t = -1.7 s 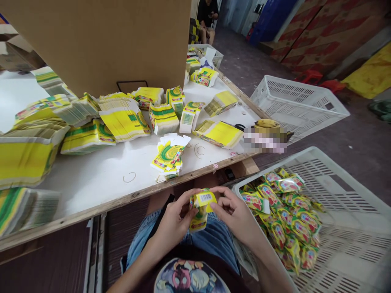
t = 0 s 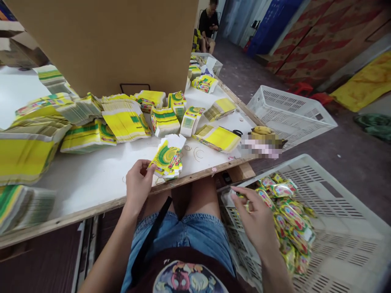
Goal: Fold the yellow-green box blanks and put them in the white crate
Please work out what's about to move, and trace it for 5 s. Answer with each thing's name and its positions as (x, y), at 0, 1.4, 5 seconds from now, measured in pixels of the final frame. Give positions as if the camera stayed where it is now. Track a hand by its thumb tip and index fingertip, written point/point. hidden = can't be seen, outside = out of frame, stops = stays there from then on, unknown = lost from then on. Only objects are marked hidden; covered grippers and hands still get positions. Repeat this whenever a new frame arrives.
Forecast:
yellow-green box blank: (167, 156) (198, 203) hidden
left hand: (156, 165)/(155, 165) (196, 204)/(191, 189) unknown
right hand: (236, 195)/(233, 189) (204, 201)/(205, 199) (243, 193)/(236, 189)

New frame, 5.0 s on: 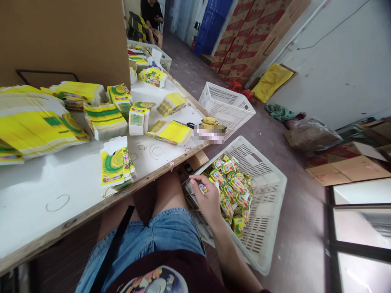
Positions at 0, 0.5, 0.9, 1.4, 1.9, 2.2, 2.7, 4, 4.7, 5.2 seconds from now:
yellow-green box blank: (115, 163) (115, 163) (115, 163) (115, 164) (115, 163) (150, 162) (161, 192) (136, 226) (152, 205) (157, 227)
right hand: (194, 180)/(189, 179) (190, 180)/(186, 177) (168, 180)/(163, 178) (106, 187)/(109, 172) (105, 183)/(108, 181) (168, 170)/(165, 170) (175, 211)/(169, 211) (148, 215)/(143, 198) (156, 201)/(155, 206) (161, 204)/(159, 211)

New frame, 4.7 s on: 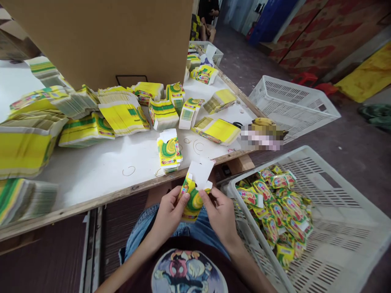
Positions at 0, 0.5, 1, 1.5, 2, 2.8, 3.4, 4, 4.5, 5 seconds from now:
yellow-green box blank: (195, 194) (200, 215) (201, 211) (199, 206) (198, 209) (201, 209) hidden hidden hidden hidden
yellow-green box blank: (169, 149) (169, 149) (169, 149) (169, 149) (169, 149) (169, 149) (168, 150) (203, 185) (196, 190) (203, 208)
left hand: (192, 195)/(194, 189) (196, 214)/(193, 195) (199, 208)/(197, 188) (196, 204)/(195, 183) (198, 204)/(196, 184) (200, 204)/(198, 188) (161, 159)/(158, 165) (196, 198)/(196, 199) (194, 188)/(198, 186) (203, 209)/(198, 192)
right hand: (200, 191)/(197, 196) (206, 196)/(202, 201) (211, 192)/(202, 190) (203, 198)/(199, 185) (204, 196)/(203, 186) (206, 191)/(206, 189) (243, 185)/(243, 183) (201, 190)/(203, 179) (202, 189)/(200, 191) (210, 191)/(208, 195)

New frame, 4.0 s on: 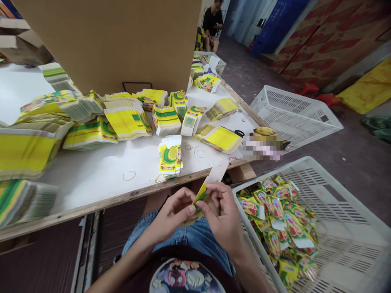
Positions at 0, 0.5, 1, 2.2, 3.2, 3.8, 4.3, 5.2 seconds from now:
yellow-green box blank: (203, 194) (196, 199) (203, 219) (199, 211) hidden hidden hidden hidden
yellow-green box blank: (170, 155) (170, 155) (170, 155) (170, 155) (169, 156) (196, 194) (193, 203) (194, 197)
left hand: (196, 208)/(196, 208) (194, 197)/(199, 195) (202, 220)/(198, 201) (200, 207)/(199, 188) (167, 169)/(161, 165) (191, 206)/(183, 217) (194, 209)/(205, 204) (194, 200)/(195, 193)
right hand: (201, 200)/(204, 188) (202, 198)/(200, 200) (211, 201)/(208, 205) (203, 201)/(204, 189) (265, 195)/(270, 189) (199, 197)/(204, 179) (200, 200)/(205, 188) (202, 199)/(203, 211)

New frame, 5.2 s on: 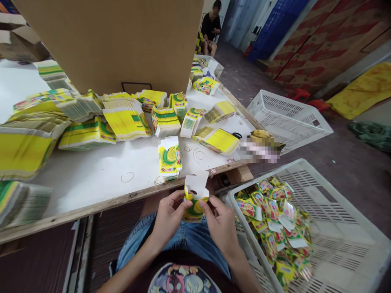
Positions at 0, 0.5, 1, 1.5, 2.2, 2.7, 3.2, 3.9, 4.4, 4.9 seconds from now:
yellow-green box blank: (195, 199) (198, 198) (203, 216) (200, 208) (200, 209) (198, 214) hidden hidden hidden hidden
yellow-green box blank: (170, 156) (170, 156) (170, 156) (170, 156) (170, 156) (170, 156) (169, 156) (202, 197) (196, 201) (197, 193)
left hand: (195, 202)/(195, 194) (194, 203)/(188, 183) (203, 220)/(197, 200) (199, 211)/(200, 191) (200, 211)/(201, 189) (199, 209)/(197, 189) (168, 168)/(160, 163) (195, 209)/(188, 219) (195, 201)/(201, 197) (186, 195)/(194, 188)
right hand: (202, 201)/(203, 213) (206, 197)/(210, 184) (211, 199)/(206, 199) (204, 205)/(202, 192) (205, 201)/(204, 188) (205, 200)/(201, 188) (268, 196)/(278, 189) (202, 197)/(209, 179) (206, 197)/(210, 184) (193, 203)/(197, 189)

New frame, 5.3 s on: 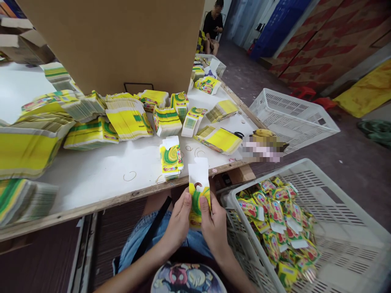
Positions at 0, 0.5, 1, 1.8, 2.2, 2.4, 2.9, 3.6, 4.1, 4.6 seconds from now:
yellow-green box blank: (199, 194) (198, 197) (206, 217) (204, 212) (206, 213) (204, 212) hidden hidden hidden hidden
yellow-green box blank: (171, 155) (171, 155) (171, 155) (171, 155) (171, 155) (171, 155) (172, 156) (175, 158) (179, 159) (190, 187)
left hand: (192, 194)/(197, 188) (197, 195)/(195, 187) (204, 217)/(201, 199) (205, 211)/(204, 191) (207, 211)/(206, 191) (205, 209)/(203, 189) (181, 172)/(172, 159) (177, 178)/(177, 163) (179, 180)/(178, 163) (184, 183)/(194, 173)
right hand: (201, 198)/(196, 189) (202, 199)/(199, 196) (215, 201)/(210, 204) (207, 201)/(207, 191) (208, 205)/(209, 191) (210, 203)/(209, 189) (265, 196)/(273, 189) (189, 171)/(190, 166) (186, 168)/(187, 164) (195, 184)/(194, 182)

